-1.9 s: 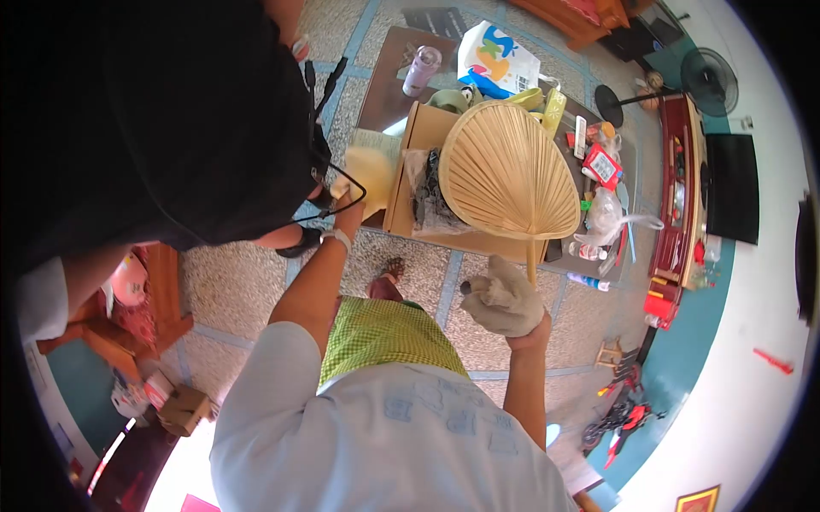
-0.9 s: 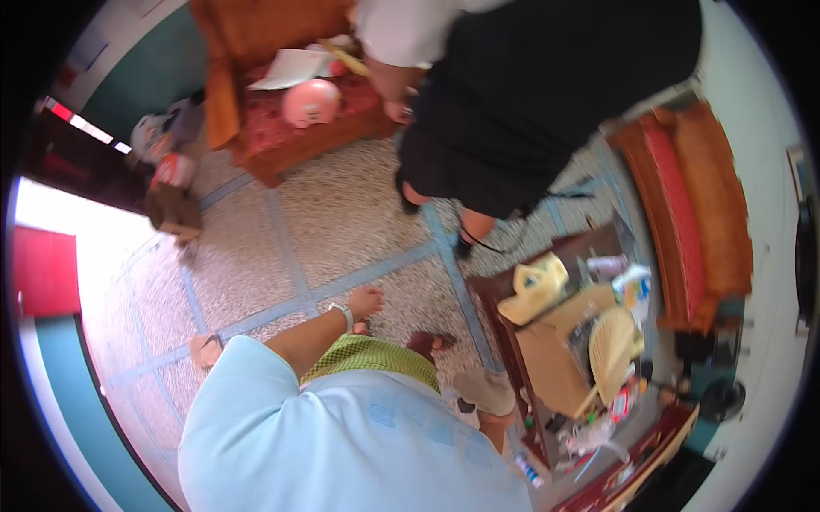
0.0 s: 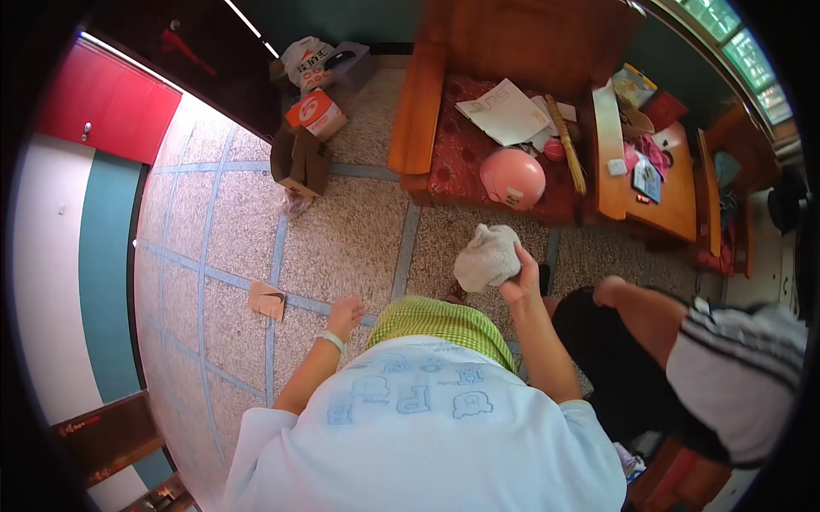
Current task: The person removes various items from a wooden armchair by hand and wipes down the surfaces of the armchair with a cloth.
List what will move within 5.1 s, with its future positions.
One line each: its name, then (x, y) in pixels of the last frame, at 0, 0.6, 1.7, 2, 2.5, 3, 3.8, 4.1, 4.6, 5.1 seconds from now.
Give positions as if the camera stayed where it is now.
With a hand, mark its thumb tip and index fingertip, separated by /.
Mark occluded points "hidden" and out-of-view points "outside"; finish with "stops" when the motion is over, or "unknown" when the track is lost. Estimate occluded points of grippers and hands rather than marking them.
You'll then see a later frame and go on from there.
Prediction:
light grey cloth: (487, 259) (448, 140) (405, 157) (450, 148) (553, 159) (563, 161) (573, 176) (597, 165) (598, 201) (631, 161)
white paper shopping bag: (504, 113) (504, 113) (504, 113) (504, 113) (508, 106) (438, 65) (421, 89) stops
straw hand broom: (566, 143) (566, 143) (566, 143) (566, 143) (566, 143) (564, 136) (587, 142) (616, 139) (610, 166) (644, 132)
left hand: (357, 294)/(360, 294) (344, 198)/(346, 201) (392, 88)/(394, 91) (458, 105)/(450, 107) (485, 102)/(482, 104) (415, 79)/(422, 84) (401, 140)/(394, 147) (404, 146)/(400, 148) (503, 134)/(504, 139) (587, 144)/(594, 142)
right hand: (516, 239)/(498, 230) (463, 121)/(456, 125) (400, 164)/(398, 161) (451, 145)/(447, 150) (559, 147)/(554, 153) (572, 159)/(569, 148) (591, 170)/(573, 161) (614, 165)/(600, 150) (618, 202)/(602, 186) (626, 154)/(626, 149)

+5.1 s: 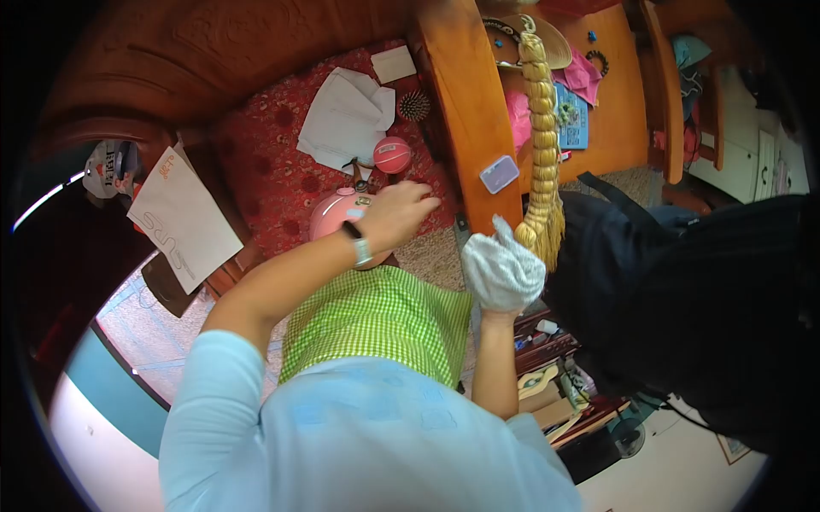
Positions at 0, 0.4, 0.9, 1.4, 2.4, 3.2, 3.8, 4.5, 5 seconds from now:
light grey cloth: (502, 270) (494, 268) (475, 230) (417, 263) (429, 208) (413, 241) (419, 248) (411, 243) (393, 241)
straw hand broom: (545, 154) (534, 157) (508, 148) stops
small clear plastic box: (498, 174) (501, 158) (465, 66) stops
creased white printed sheets: (346, 122) (346, 122) (346, 122) (354, 112) (254, 132) stops
long-handled red massage brush: (413, 106) (413, 106) (413, 106) (413, 106) (413, 106) (415, 142) (419, 150) (401, 142) (370, 130)
pink helmet: (343, 223) (343, 223) (343, 223) (343, 223) (343, 223) (353, 239) (334, 260) (294, 180) (286, 170)
left hand: (421, 213)/(434, 196) (490, 178)/(507, 159) (457, 86)/(461, 59) (327, 120)/(301, 106) (279, 194)/(265, 188) (345, 207)/(334, 196) (337, 286)/(323, 271) (255, 191)/(268, 190) (284, 213)/(284, 210)
right hand: (493, 248)/(498, 221) (498, 248)/(490, 226) (496, 222)/(472, 202) (427, 244)/(409, 235) (433, 183)/(452, 176) (418, 216)/(432, 215) (420, 221)/(431, 221) (417, 216)/(427, 216) (397, 213)/(406, 212)

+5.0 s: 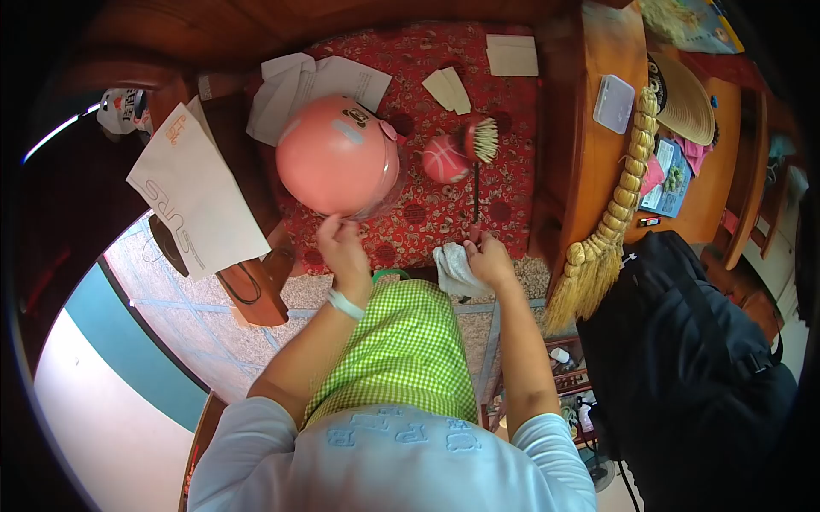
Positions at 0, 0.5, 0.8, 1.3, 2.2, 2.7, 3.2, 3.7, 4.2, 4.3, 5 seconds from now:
light grey cloth: (457, 270) (477, 270) (476, 268) (478, 272) (408, 260) (289, 294) (231, 305) (185, 342) (179, 365) (180, 367) (173, 374)
straw hand broom: (620, 209) (620, 209) (620, 209) (620, 209) (620, 209) (621, 188) (467, 348) (495, 154) (460, 387) (456, 404) (460, 393)
long-handled red massage brush: (480, 140) (508, 159) (516, 156) (536, 163) (406, 158) (170, 214) (115, 241) (94, 320) (80, 306) (79, 303) (65, 316)
pale yellow paper slips: (447, 90) (462, 105) (458, 112) (448, 127) (348, 278) (223, 310) (178, 321) (151, 360) (143, 368) (140, 366) hidden
small off-white notepad: (511, 55) (511, 55) (511, 55) (465, 143) (381, 301) (266, 321) (222, 327) (186, 360) (180, 366) (178, 365) (169, 373)
left hand: (332, 210)/(331, 204) (457, 95)/(474, 84) (506, 62)/(505, 49) (479, 138)/(480, 123) (359, 310)/(368, 281) (255, 334)/(242, 313) (204, 342)/(191, 328) (172, 373)/(160, 363) (168, 387)/(155, 377) (166, 385)/(153, 377) (161, 397)/(144, 384)
right hand: (471, 240)/(479, 239) (492, 248)/(500, 250) (491, 247)/(499, 248) (494, 255)/(501, 257) (408, 272)/(399, 266) (641, 191)/(631, 165) (446, 376)/(435, 364) (471, 189)/(509, 171) (452, 385)/(467, 379) (443, 402)/(453, 395) (448, 393)/(455, 390)

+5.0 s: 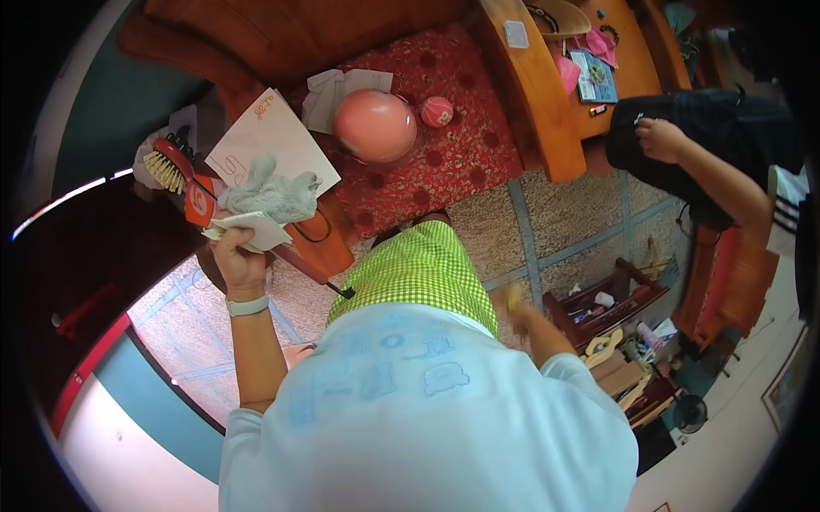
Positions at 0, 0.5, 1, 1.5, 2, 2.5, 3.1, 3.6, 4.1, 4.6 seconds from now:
light grey cloth: (270, 193) (270, 160) (279, 170) (237, 264) (223, 309) (225, 290) (264, 220) (284, 181) (301, 167) (315, 138)
straw hand broom: (518, 305) (513, 176) (498, 177) (526, 249) (406, 257) (520, 231) (431, 201) (442, 173) stops
long-handled red massage brush: (170, 164) (165, 150) (171, 168) (161, 283) (165, 334) (152, 319) (165, 228) (189, 176) (202, 158) (218, 118)
small pink basketball: (437, 111) (437, 111) (437, 111) (437, 111) (437, 111) (437, 111) (437, 111) (437, 111) (435, 75) (454, 17)
pale yellow paper slips: hidden hidden hidden hidden hidden hidden hidden hidden (248, 206) (262, 166)
small off-white notepad: (252, 230) (253, 202) (258, 212) (230, 295) (225, 336) (224, 321) (250, 253) (270, 222) (285, 203) (300, 168)
left hand: (245, 229)/(233, 213) (239, 201)/(230, 176) (240, 211)/(234, 182) (216, 299)/(208, 272) (213, 342)/(203, 317) (210, 322)/(206, 303) (236, 254)/(230, 228) (255, 222)/(250, 196) (276, 202)/(266, 184) (292, 165)/(281, 159)
right hand: (506, 301)/(512, 302) (532, 232)/(539, 209) (522, 217)/(523, 208) (528, 289)/(532, 275) (417, 280)/(417, 266) (519, 268)/(523, 261) (476, 226)/(475, 217) (455, 138)/(467, 115) (429, 72)/(444, 84) (459, 27)/(465, 35)

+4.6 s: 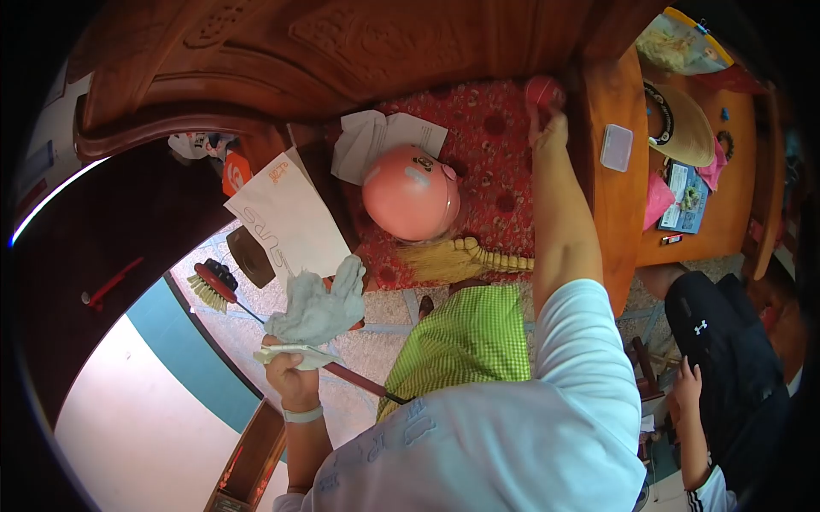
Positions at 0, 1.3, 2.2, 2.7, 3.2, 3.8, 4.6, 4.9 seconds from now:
light grey cloth: (318, 306) (313, 309) (320, 303) (315, 301) (320, 303) (322, 306) (305, 318) (300, 337)
creased white printed sheets: (383, 141) (383, 141) (383, 141) (383, 141) (383, 141) (383, 141) (379, 146) (394, 169)
long-handled red massage brush: (213, 284) (209, 291) (216, 278) (213, 279) (220, 284) (218, 282) (214, 304) (206, 322)
pink helmet: (411, 193) (392, 191) (531, 173) (533, 183) stops
small pink basketball: (545, 95) (527, 120) (527, 120) (527, 120) (457, 132) (536, 109) (545, 110) (545, 110)
pale yellow paper slips: (265, 355) (259, 356) (262, 348) (260, 347) (268, 352) (268, 351) (261, 364) (258, 378)
small off-white notepad: (300, 356) (295, 356) (300, 349) (297, 348) (305, 353) (305, 354) (294, 363) (289, 378)
left hand: (293, 354)/(282, 337) (285, 355)/(276, 344) (292, 350)/(282, 334) (288, 348)/(278, 334) (294, 356)/(283, 316) (294, 354)/(284, 314) (286, 365)/(276, 341) (282, 378)/(272, 369)
right hand: (549, 95)/(554, 99) (443, 166)/(441, 190) (572, 207)/(564, 197) (522, 222)/(521, 222) (478, 101)/(471, 113) (535, 126)/(544, 94) (412, 166)/(416, 170) (443, 187)/(443, 188)

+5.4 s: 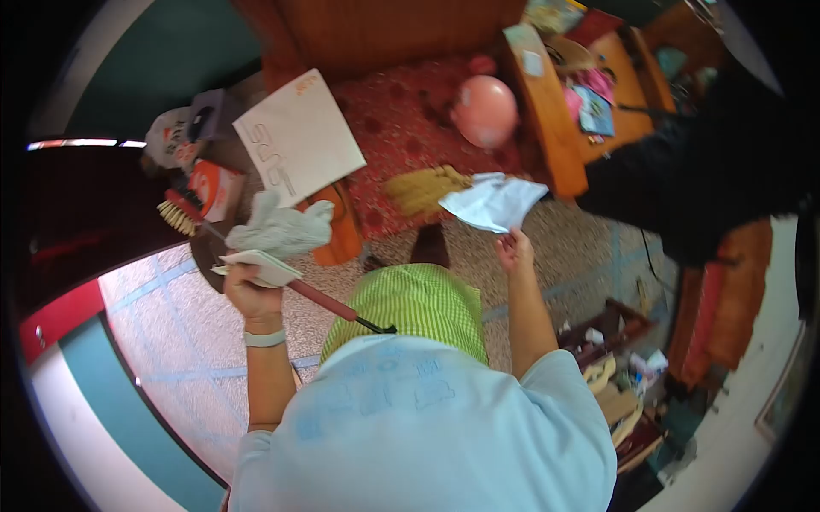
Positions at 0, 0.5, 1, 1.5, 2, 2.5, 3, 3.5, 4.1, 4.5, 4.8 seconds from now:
light grey cloth: (282, 227) (255, 256) (278, 258) (300, 277) (307, 284) (289, 261) (277, 263) (267, 264) (287, 193) (299, 184) (320, 190)
straw hand broom: (436, 187) (436, 187) (436, 187) (436, 187) (436, 187) (436, 187) (436, 187) (436, 187) (436, 187) (436, 187) (459, 186)
creased white printed sheets: (495, 202) (519, 287) (591, 306) (535, 299) (446, 290) (361, 322) (381, 292) (466, 266) (565, 134) (582, 89) (582, 89)
long-handled red massage brush: (181, 211) (181, 262) (165, 250) (185, 249) (189, 230) (206, 240) (196, 245) (177, 266) (165, 214) (181, 203) (215, 190)
small off-white notepad: (265, 268) (235, 282) (252, 278) (269, 293) (287, 301) (272, 282) (272, 286) (257, 283) (251, 233) (269, 220) (298, 230)
left hand: (250, 263)/(243, 239) (222, 283)/(222, 260) (234, 280)/(244, 230) (254, 290)/(264, 253) (274, 297)/(274, 278) (295, 284)/(300, 268) (292, 287)/(288, 273) (245, 285)/(240, 270) (236, 226)/(232, 198) (252, 219)/(245, 188) (280, 216)/(272, 196)
right hand: (512, 223)/(510, 226) (549, 287)/(547, 286) (615, 328)/(614, 317) (574, 319)/(559, 292) (523, 313)/(517, 280) (435, 346)/(432, 313) (442, 312)/(450, 284) (513, 279)/(512, 261) (589, 155)/(584, 146) (568, 133)/(553, 137) (501, 182)/(502, 178)

